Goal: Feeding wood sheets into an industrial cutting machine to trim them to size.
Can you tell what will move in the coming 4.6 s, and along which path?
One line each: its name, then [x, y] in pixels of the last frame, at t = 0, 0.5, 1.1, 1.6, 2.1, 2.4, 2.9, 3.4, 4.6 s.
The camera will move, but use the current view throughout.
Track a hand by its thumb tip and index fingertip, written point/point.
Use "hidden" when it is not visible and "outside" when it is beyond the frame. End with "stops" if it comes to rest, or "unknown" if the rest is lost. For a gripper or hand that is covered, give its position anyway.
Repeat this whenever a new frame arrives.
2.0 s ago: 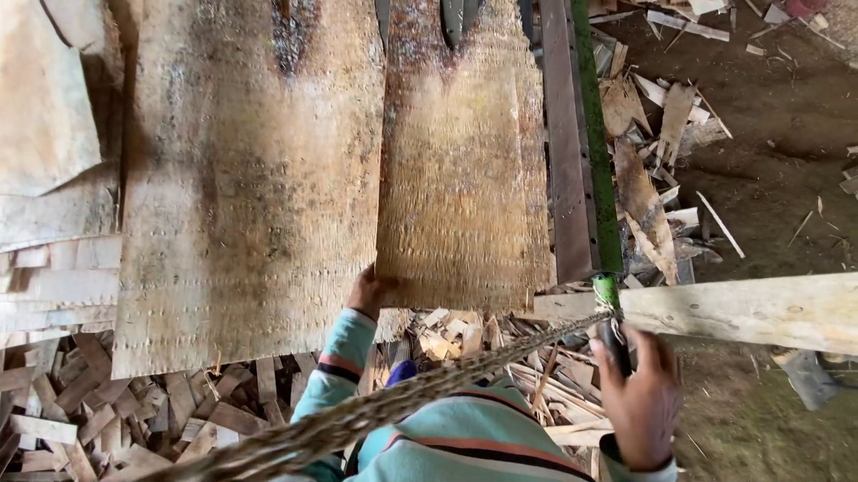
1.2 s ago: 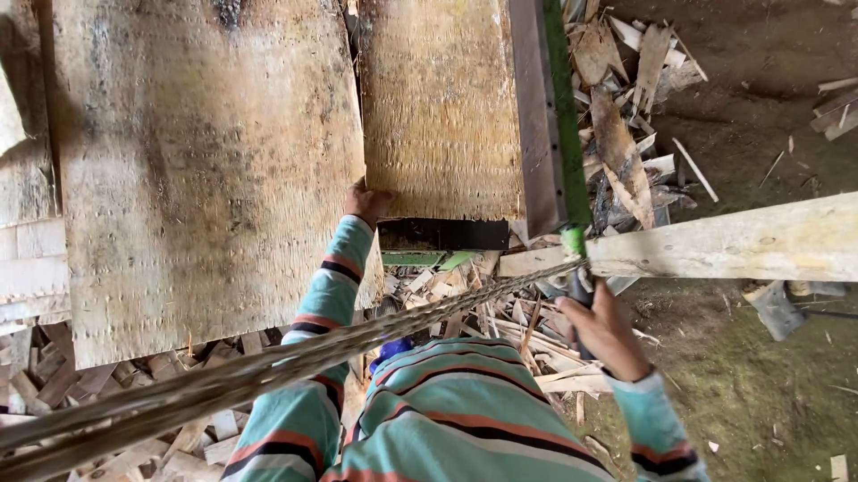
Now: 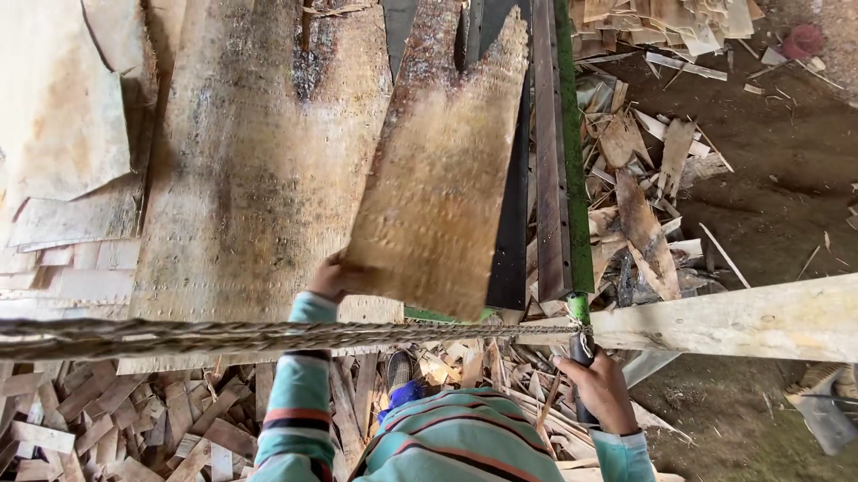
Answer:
narrow wood veneer sheet: [436, 185] [410, 195] [343, 214] [259, 291] [194, 305] [243, 299] [300, 248] [309, 196] [376, 196]
green cutter blade lever with black handle: [562, 167] [556, 167] [530, 185] [530, 185] [530, 185] [530, 185] [530, 185] [535, 189] [536, 200]
left hand: [354, 262]/[362, 251] [332, 275]/[332, 274] [229, 290]/[228, 283] [76, 425]/[68, 408] outside/[69, 467] [100, 408]/[111, 378] [225, 303]/[235, 296] [239, 231]/[245, 225] [306, 218]/[309, 219]
right hand: [557, 359]/[567, 364] [557, 357]/[568, 365] [495, 372]/[504, 366] [366, 272]/[364, 272] [328, 319]/[324, 312] [348, 305]/[347, 306] [369, 291]/[367, 292] [567, 363]/[553, 358] [523, 363]/[537, 365]

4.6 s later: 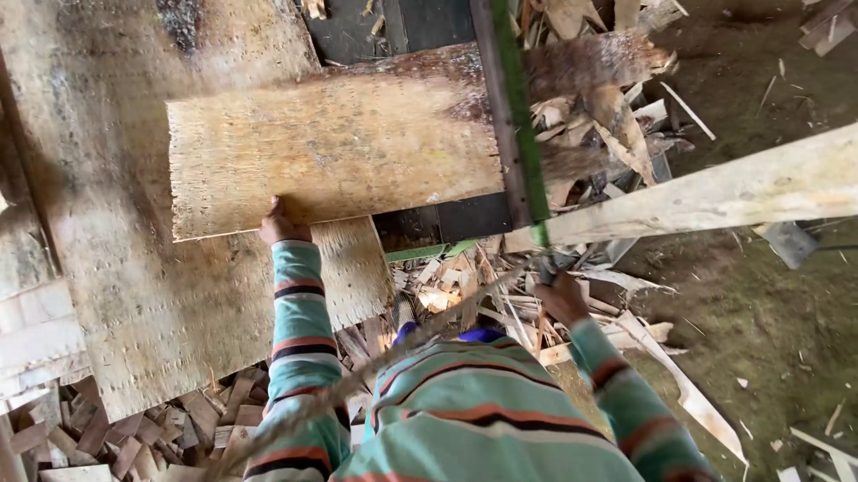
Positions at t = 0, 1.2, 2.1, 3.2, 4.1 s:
narrow wood veneer sheet: [335, 154] [332, 182] [303, 117] [410, 114] [381, 123]
green cutter blade lever with black handle: [511, 114] [509, 94] [520, 87] [505, 104] [509, 107]
left hand: [267, 198]/[271, 197] [383, 284]/[340, 239] [230, 211]/[226, 203] [348, 157]/[350, 141] [320, 185]/[322, 175]
right hand: [532, 283]/[544, 280] [555, 283]/[564, 286] [557, 287]/[564, 286] [548, 289]/[565, 267] [540, 288]/[554, 274]

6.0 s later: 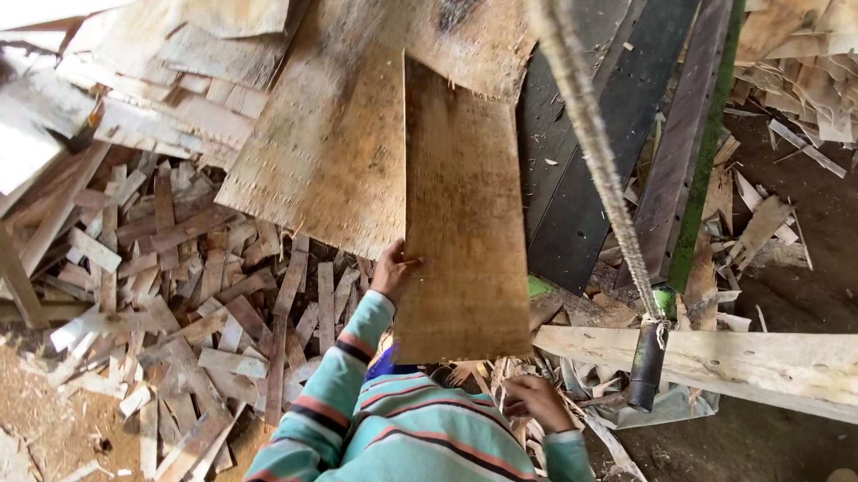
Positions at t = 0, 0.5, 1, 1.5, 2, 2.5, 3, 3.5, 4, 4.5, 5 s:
narrow wood veneer sheet: [465, 221] [481, 93] [490, 176] [474, 177] [463, 159] [506, 155] [501, 165] [502, 170] [495, 167] [477, 211] [489, 226]
green cutter blade lever with black handle: [694, 154] [694, 154] [758, 217] [723, 185] [728, 193] [699, 212] [688, 219] [759, 214] [679, 219] [695, 213] [677, 203]
left hand: [414, 251]/[414, 239] [410, 170]/[455, 141] [448, 241]/[454, 241] [428, 229]/[439, 230] [437, 184]/[434, 181] [465, 178]/[455, 168] [464, 180]/[458, 176] [458, 180]/[459, 178] [442, 189]/[445, 187] [409, 211]/[416, 211] [426, 223]/[428, 217]
right hand: [504, 378]/[503, 383] [531, 323]/[519, 312] [687, 392]/[670, 376] [633, 367]/[645, 363] [620, 369]/[634, 361] [603, 377]/[624, 372] [599, 378]/[618, 382] [684, 391]/[708, 398] [598, 382]/[611, 384] [651, 383]/[628, 368] [568, 332]/[564, 324]

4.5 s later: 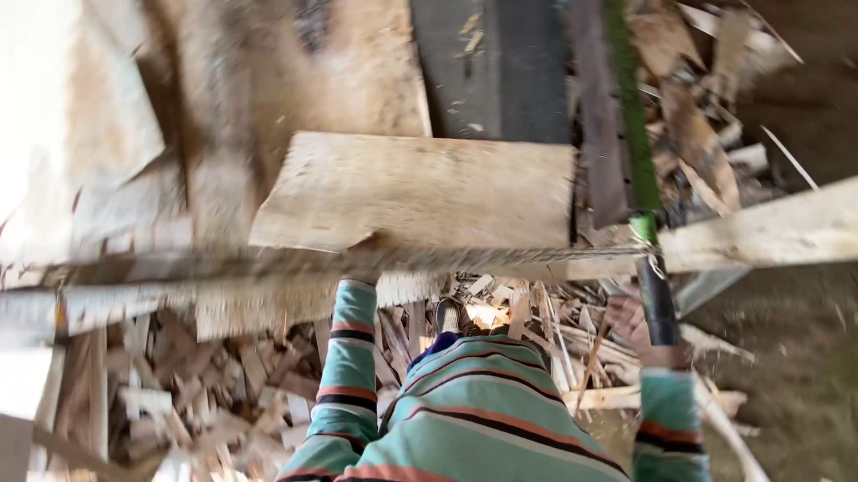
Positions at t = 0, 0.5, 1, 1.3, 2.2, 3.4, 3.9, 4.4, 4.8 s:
narrow wood veneer sheet: [422, 201] [436, 214] outside hidden hidden hidden hidden hidden hidden
wide wood veneer sheet with dark knot: [295, 107] [295, 107] [295, 107] [295, 107] [200, 178] [324, 172] [369, 208] [453, 141] [427, 67]
left hand: [360, 237]/[367, 232] [370, 252]/[371, 243] [14, 352]/[17, 339] [199, 318]/[188, 313] [250, 296]/[249, 293] [306, 291]/[315, 278] [307, 244]/[321, 229] [344, 199]/[360, 200] [210, 127]/[216, 109]
right hand: [656, 287]/[631, 280] [563, 269]/[557, 261] [152, 240]/[167, 211] [239, 296]/[239, 271] [452, 262]/[485, 251] [550, 323]/[557, 311] [512, 322]/[520, 312] [501, 271]/[512, 252] [527, 243]/[536, 233]

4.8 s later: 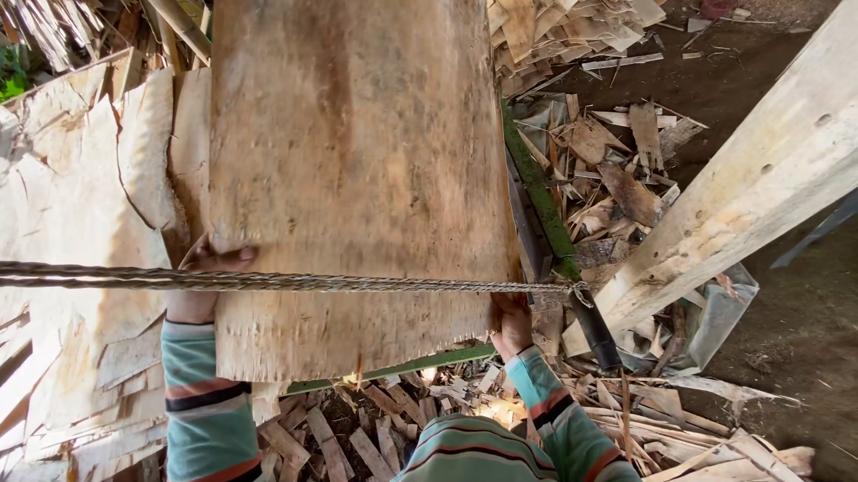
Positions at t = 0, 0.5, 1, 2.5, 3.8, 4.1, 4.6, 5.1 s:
wide wood veneer sheet with dark knot: [355, 167] [385, 211] [381, 217] [394, 188] [405, 182] [385, 205] [312, 255] [286, 302]
green cutter blade lever with black handle: [536, 201] [536, 201] [536, 201] [472, 158] [485, 154] [478, 155] [421, 175] [421, 175]
left hand: [230, 254]/[235, 239] [311, 324]/[312, 318] [342, 420]/[374, 406] [420, 307]/[423, 305] [424, 316]/[425, 309] [398, 360]/[392, 340] [249, 421]/[268, 410] [121, 457]/[149, 441]
right hand: [499, 294]/[504, 284] [525, 315]/[526, 309] [543, 333]/[541, 325] [591, 319]/[592, 293] [589, 336]/[600, 332] [597, 309]/[576, 319] [422, 284]/[422, 281] [376, 304]/[389, 315]

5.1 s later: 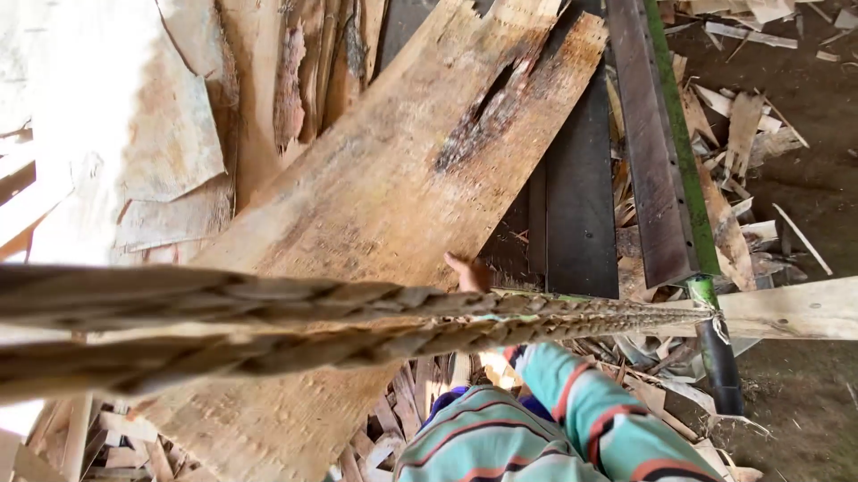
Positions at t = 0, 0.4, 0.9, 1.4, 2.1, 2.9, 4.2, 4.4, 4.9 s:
wide wood veneer sheet with dark knot: [369, 234] [267, 244] [263, 253] [300, 234] [343, 183] [349, 180] [354, 165] [362, 173] [353, 179]
green cutter blade lever with black handle: [661, 154] [661, 154] [661, 154] [661, 154] [661, 154] [727, 166] [727, 171] [717, 183] [719, 182]
left hand: [136, 350]/[168, 339] [107, 351]/[150, 335] [64, 312]/[117, 293] [83, 196]/[150, 177] [291, 270]/[325, 250] [310, 250]/[323, 256] [308, 233]/[321, 223] [312, 239]/[326, 236] [312, 242]/[324, 234]
right hand: [446, 256]/[450, 268] [403, 282]/[390, 297] [425, 302]/[418, 300] [464, 316]/[459, 316] [443, 281]/[438, 281] [709, 350]/[699, 349] [682, 352]/[692, 342] [674, 353]/[686, 341] [676, 350]/[693, 337]

